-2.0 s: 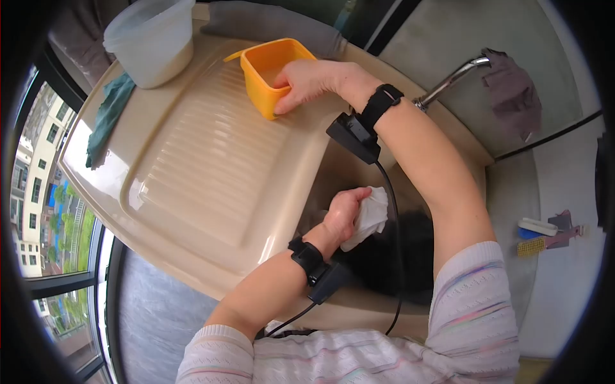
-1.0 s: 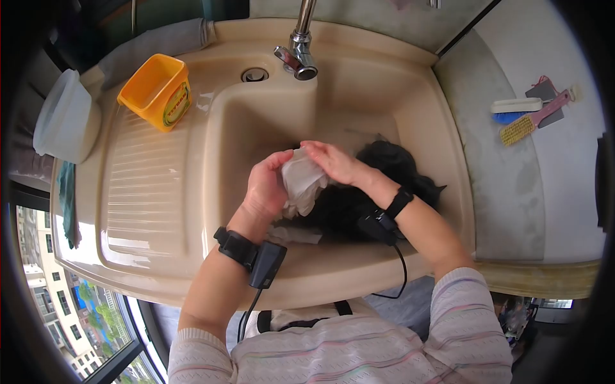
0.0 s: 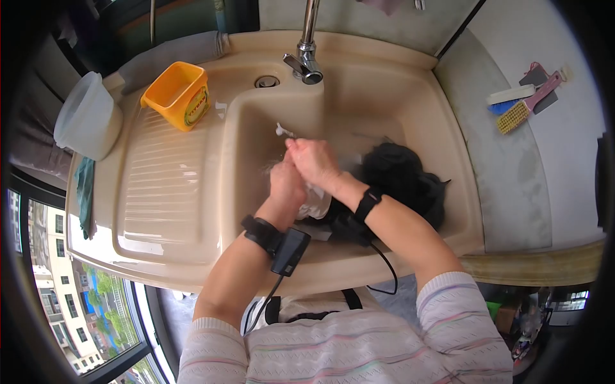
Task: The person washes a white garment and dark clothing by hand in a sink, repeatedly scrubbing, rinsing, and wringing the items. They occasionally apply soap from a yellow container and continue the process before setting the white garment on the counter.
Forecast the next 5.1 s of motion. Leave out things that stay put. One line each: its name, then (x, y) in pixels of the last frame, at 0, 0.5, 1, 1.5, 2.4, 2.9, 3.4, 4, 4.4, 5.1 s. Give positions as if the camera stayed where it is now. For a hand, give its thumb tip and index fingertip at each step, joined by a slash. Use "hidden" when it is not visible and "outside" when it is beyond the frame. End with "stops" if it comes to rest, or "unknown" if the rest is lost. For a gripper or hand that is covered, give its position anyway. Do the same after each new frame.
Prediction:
white garment: (312, 195) (318, 199) (322, 179) (320, 170) (316, 190) (336, 173) (334, 173) (314, 194) (315, 193) (328, 172)
left hand: (287, 152)/(296, 153) (300, 148)/(309, 151) (333, 168)/(321, 168) (298, 155)/(300, 151) (303, 152)/(311, 153) (338, 170)/(322, 167) (315, 153)/(314, 149) (295, 150)/(307, 151) (296, 151)/(308, 152) (307, 157)/(306, 153)
right hand: (289, 143)/(293, 153) (301, 147)/(308, 155) (334, 133)/(347, 149) (340, 151)/(333, 143) (306, 139)/(311, 148) (361, 111)/(359, 122) (362, 160)/(369, 162) (286, 137)/(295, 148) (299, 138)/(306, 149) (350, 170)/(356, 172)

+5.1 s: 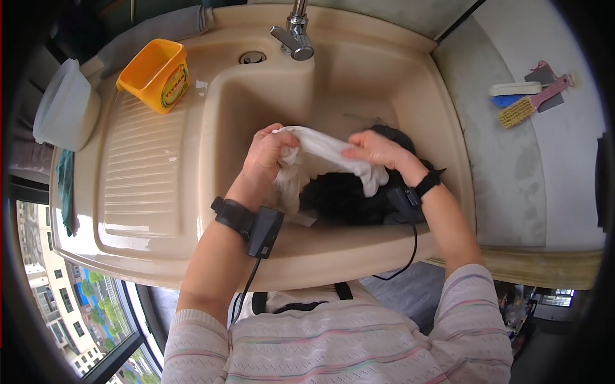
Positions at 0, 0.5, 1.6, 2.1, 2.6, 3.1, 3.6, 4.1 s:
white garment: (317, 156) (300, 160) (302, 167) (302, 164) (307, 166) (309, 159) (308, 159) (304, 168)
left hand: (294, 141)/(294, 135) (283, 134)/(285, 130) (284, 127)/(293, 131) (289, 157)/(278, 155) (293, 138)/(297, 143) (288, 153)/(289, 148) (294, 134)/(300, 136) (287, 130)/(296, 135)
right hand: (342, 155)/(348, 157) (297, 133)/(291, 127) (290, 124)/(298, 131) (316, 141)/(321, 140) (306, 132)/(310, 135) (321, 130)/(321, 127) (314, 129)/(319, 133) (293, 141)/(292, 139)

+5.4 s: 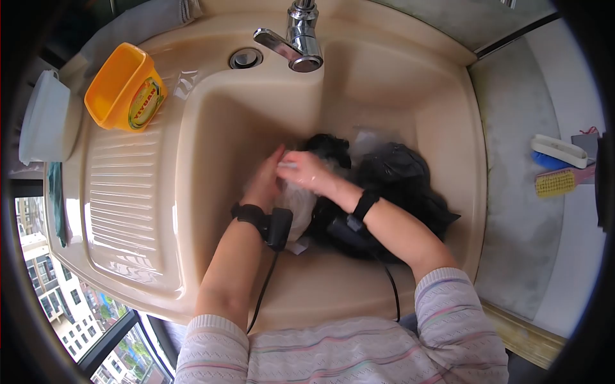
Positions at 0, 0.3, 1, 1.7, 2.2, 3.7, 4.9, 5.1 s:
white garment: (299, 199) (299, 190) (299, 186) (305, 182) (300, 169) (306, 176) (312, 177) (326, 173)
left hand: (281, 154)/(286, 154) (286, 155)/(294, 156) (284, 167)/(286, 165) (293, 166)/(291, 157) (305, 148)/(321, 134) (260, 182)/(258, 176) (319, 155)/(315, 148) (301, 163)/(297, 146)
right hand: (285, 168)/(287, 163) (292, 149)/(294, 152) (312, 157)/(316, 155) (340, 183)/(339, 177) (312, 202)/(303, 187) (339, 154)/(342, 141) (327, 152)/(322, 145) (359, 134)/(354, 136)

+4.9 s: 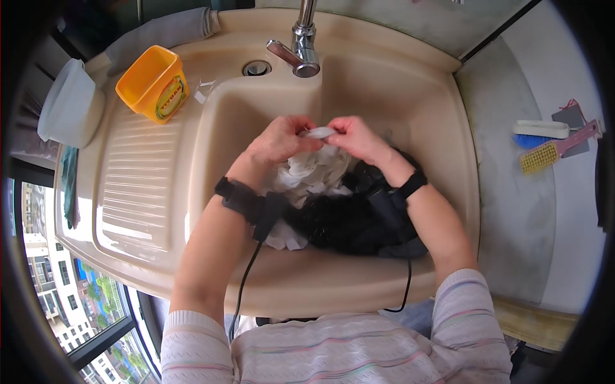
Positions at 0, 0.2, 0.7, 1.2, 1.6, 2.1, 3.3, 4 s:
white garment: (311, 165) (322, 156) (303, 169) (315, 170) (320, 181) (343, 146) (332, 161) (329, 159)
left hand: (317, 143)/(314, 140) (302, 153)/(299, 140) (310, 149)/(317, 135) (276, 149)/(281, 148) (299, 146)/(298, 134) (282, 144)/(278, 146) (270, 172)/(273, 169) (282, 166)/(280, 164)
right hand: (324, 144)/(320, 139) (345, 115)/(341, 118) (343, 147)/(336, 129) (361, 146)/(352, 140) (329, 143)/(325, 142) (452, 70)/(443, 67) (315, 186)/(320, 180) (321, 180)/(329, 170)

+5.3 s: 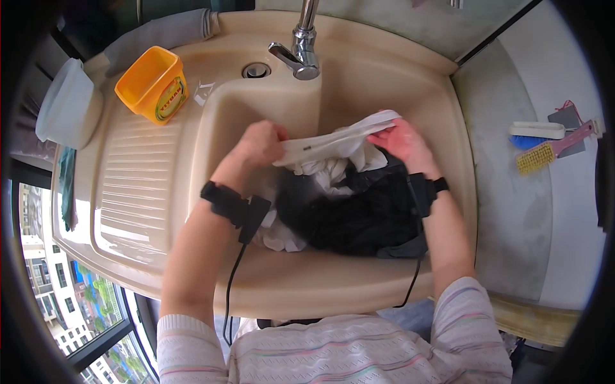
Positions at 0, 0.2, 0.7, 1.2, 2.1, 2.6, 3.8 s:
white garment: (332, 149) (325, 159) (352, 86) (348, 81) (318, 142) (309, 177) (312, 188)
left hand: (276, 150)/(281, 141) (283, 155)/(285, 149) outside unknown
right hand: (394, 117)/(379, 112) (351, 151)/(344, 144) (533, 41)/(516, 30) (516, 23)/(505, 14) (391, 107)/(386, 110) (340, 194)/(336, 184) (285, 172)/(284, 152)

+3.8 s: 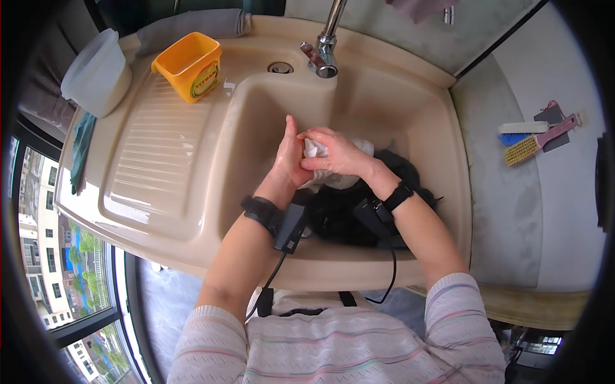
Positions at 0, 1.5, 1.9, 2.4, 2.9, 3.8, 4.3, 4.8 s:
white garment: (327, 165) (331, 173) (344, 159) (337, 159) (344, 162) (340, 173) (380, 135) (343, 159)
left hand: (293, 118)/(325, 130) (306, 140)/(313, 139) (344, 152)/(336, 152) (310, 122)/(312, 126) (291, 138)/(302, 142) (333, 145)/(343, 143) (316, 157)/(315, 151) (314, 132)/(316, 132)
right hand: (305, 147)/(305, 133) (313, 132)/(317, 138) (347, 113)/(350, 117) (370, 169)/(371, 164) (291, 166)/(296, 161) (338, 154)/(338, 142) (435, 78)/(424, 72) (366, 147)/(358, 141)

